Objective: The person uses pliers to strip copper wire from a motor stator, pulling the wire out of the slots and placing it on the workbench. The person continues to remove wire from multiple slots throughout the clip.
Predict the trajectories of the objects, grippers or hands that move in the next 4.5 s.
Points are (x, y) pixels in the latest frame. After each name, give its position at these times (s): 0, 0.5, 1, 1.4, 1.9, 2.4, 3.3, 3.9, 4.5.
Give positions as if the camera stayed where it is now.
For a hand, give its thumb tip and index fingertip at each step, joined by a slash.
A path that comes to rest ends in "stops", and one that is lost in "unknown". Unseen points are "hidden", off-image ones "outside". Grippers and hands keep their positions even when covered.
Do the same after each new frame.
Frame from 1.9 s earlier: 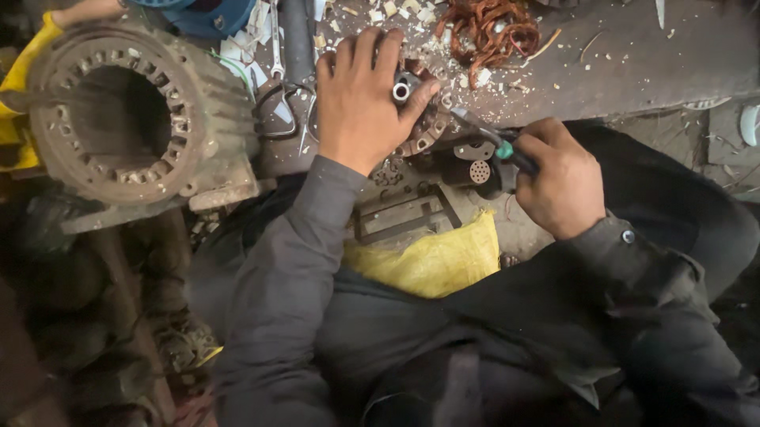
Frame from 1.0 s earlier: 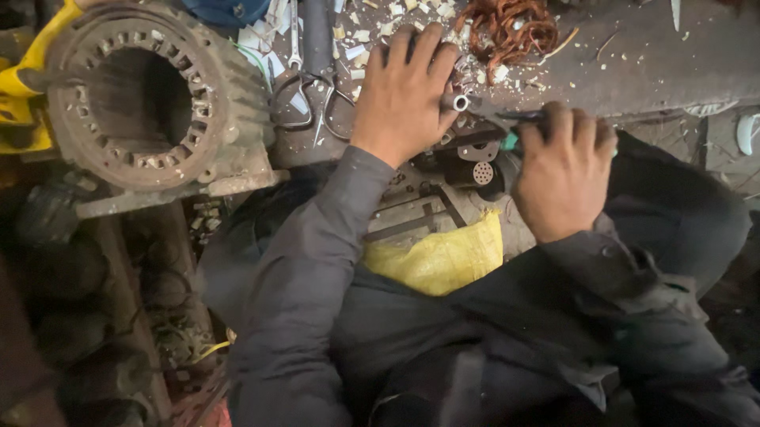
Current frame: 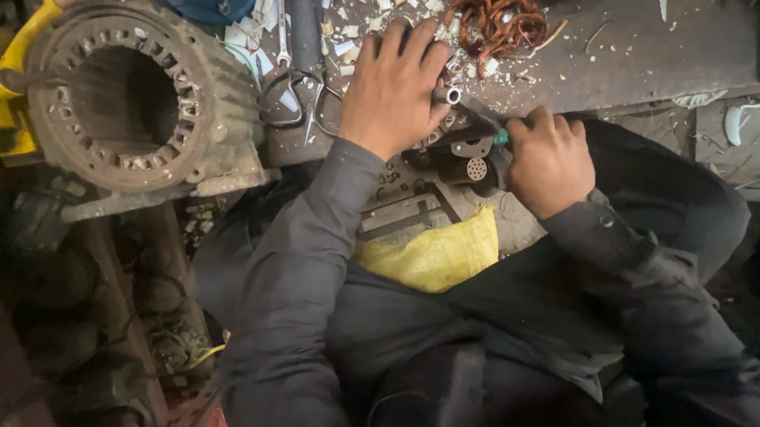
green-handled pliers: (494, 123) (504, 125) (496, 114) (503, 110) (489, 112) (492, 120) (499, 111) (491, 119) (483, 135)
left hand: (439, 101)/(437, 53) (426, 86)/(430, 44) (428, 73)/(429, 41) (434, 93)/(430, 46) (431, 82)/(431, 39) (428, 83)/(421, 38) (429, 84)/(427, 40) (428, 78)/(438, 42) (426, 93)/(440, 57)
right hand: (513, 147)/(514, 134) (534, 151)/(509, 133) (523, 136)/(518, 123) (528, 139)/(526, 131) (505, 139)/(516, 135) (501, 152)/(491, 145) (519, 144)/(520, 119) (513, 143)/(515, 128) (494, 164)/(501, 151)

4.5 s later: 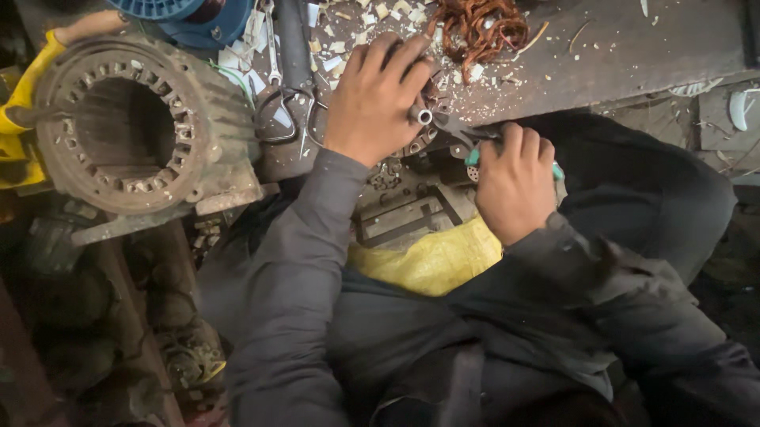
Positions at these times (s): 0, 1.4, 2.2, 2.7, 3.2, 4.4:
left hand: (413, 101)/(423, 66) (424, 116)/(422, 71) stops
right hand: (484, 166)/(491, 152) (493, 173)/(493, 152) (483, 156)/(498, 132) (495, 174)/(500, 139) (490, 171)/(487, 150) (484, 171)/(480, 152)

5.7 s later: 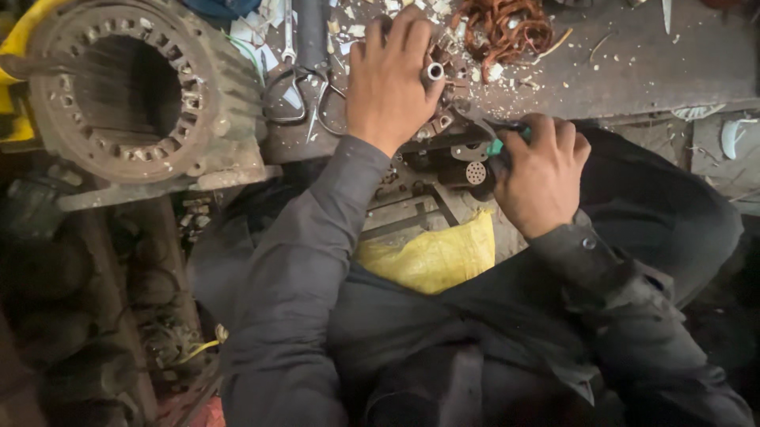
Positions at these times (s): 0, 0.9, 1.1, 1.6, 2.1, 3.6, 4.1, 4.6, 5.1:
green-handled pliers: (492, 129) (485, 132) (485, 134) (480, 142) (490, 144) (487, 141) (481, 149) (477, 143) (475, 150)
small round stator with shaft: (423, 88) (427, 85) (425, 86) (423, 92) (424, 101) (417, 102) stops
left hand: (439, 77)/(423, 32) (434, 74)/(428, 43) (436, 81)/(432, 41) (443, 93)/(435, 39) (444, 110)/(443, 42) (438, 115)/(451, 60) (434, 113)/(444, 68) (435, 111)/(449, 60) (425, 118)/(443, 71)
right hand: (497, 164)/(500, 138) (499, 158)/(506, 145) (497, 160)/(498, 144) (489, 169)/(497, 144) (495, 152)/(511, 132) (489, 151)/(503, 131) (482, 173)/(506, 150) (498, 186)/(489, 153) (488, 172)/(482, 146)

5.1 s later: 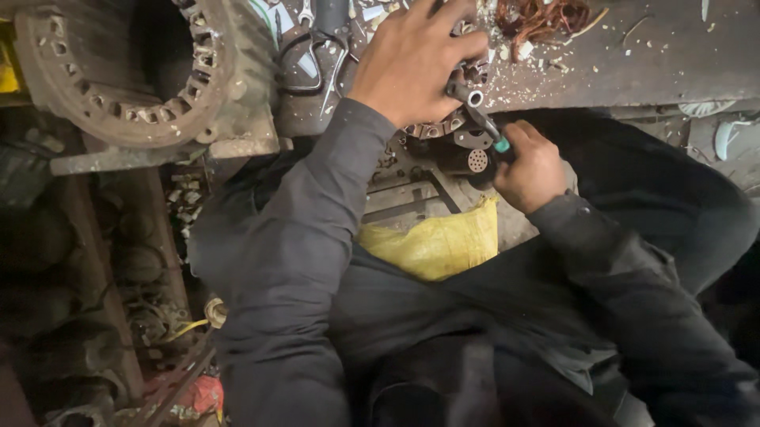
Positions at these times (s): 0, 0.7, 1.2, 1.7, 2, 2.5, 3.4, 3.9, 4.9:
green-handled pliers: (494, 134) (508, 128) (509, 122) (509, 121) (504, 122) (498, 125) stops
left hand: (448, 97)/(474, 45) (430, 100)/(452, 9) (448, 100)/(455, 1) (450, 95)/outside (450, 97)/(451, 3) (452, 94)/outside (469, 89)/(460, 13) (470, 92)/(466, 17) (471, 92)/(469, 15)
right hand: (506, 158)/(502, 130) (527, 164)/(520, 132) (529, 157)/(522, 126) (530, 150)/(523, 124) (517, 158)/(522, 138) (513, 155)/(516, 137) (510, 143)/(530, 121) (521, 169)/(517, 139) (511, 150)/(512, 130)

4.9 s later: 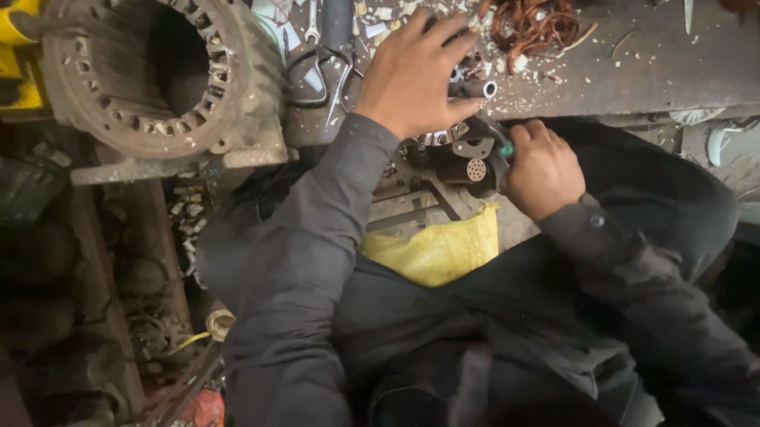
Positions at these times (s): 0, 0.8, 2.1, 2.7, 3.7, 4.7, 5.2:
green-handled pliers: (500, 138) (493, 138) (509, 128) (512, 122) (529, 117) (503, 142) (507, 140)
small round stator with shaft: (441, 90) (441, 90) (441, 90) (445, 89) (459, 84) (437, 97) (438, 99)
left hand: (470, 104)/(468, 32) (465, 103)/(468, 32) (454, 34)/(436, 26) (465, 34)/(440, 28) (482, 34)/(456, 21) (472, 54)/(449, 42) (477, 50)/(455, 31)
right hand: (510, 159)/(511, 139) (502, 163)/(509, 148) (510, 159)/(516, 130) (525, 146)/(530, 136) (548, 143)/(543, 123) (501, 140)/(517, 130) (528, 171)/(529, 145)

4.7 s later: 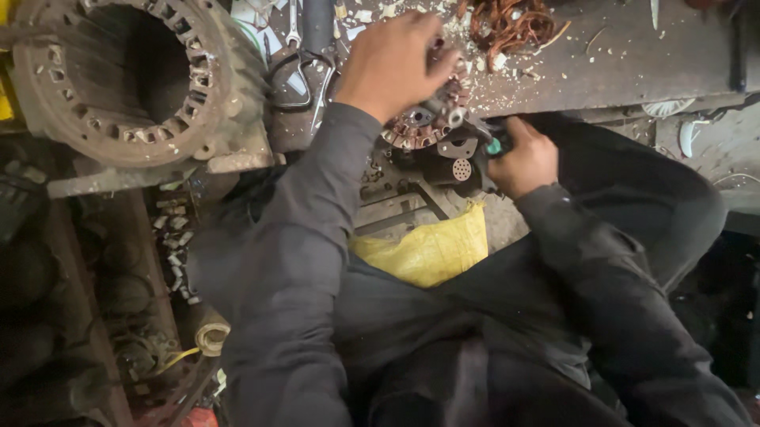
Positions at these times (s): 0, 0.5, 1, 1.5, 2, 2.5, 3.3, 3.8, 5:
small round stator with shaft: (422, 96) (422, 98) (429, 95) (426, 98) (430, 98) (427, 94) (426, 94) (440, 84) (444, 85)
left hand: (454, 53)/(430, 42) (458, 49)/(436, 31) (462, 47)/(439, 31) (464, 47)/(440, 32) (460, 49)/(440, 27) (463, 49)/(441, 33) (462, 47)/(437, 36) (451, 24)/(424, 15) (453, 29)/(425, 30)
right hand: (486, 138)/(501, 127) (514, 166)/(513, 141) (512, 170)/(497, 134) (505, 162)/(511, 129) (484, 139)/(502, 125) (506, 171)/(516, 142) (489, 154)/(488, 139) (512, 166)/(511, 136) (514, 157)/(520, 144)

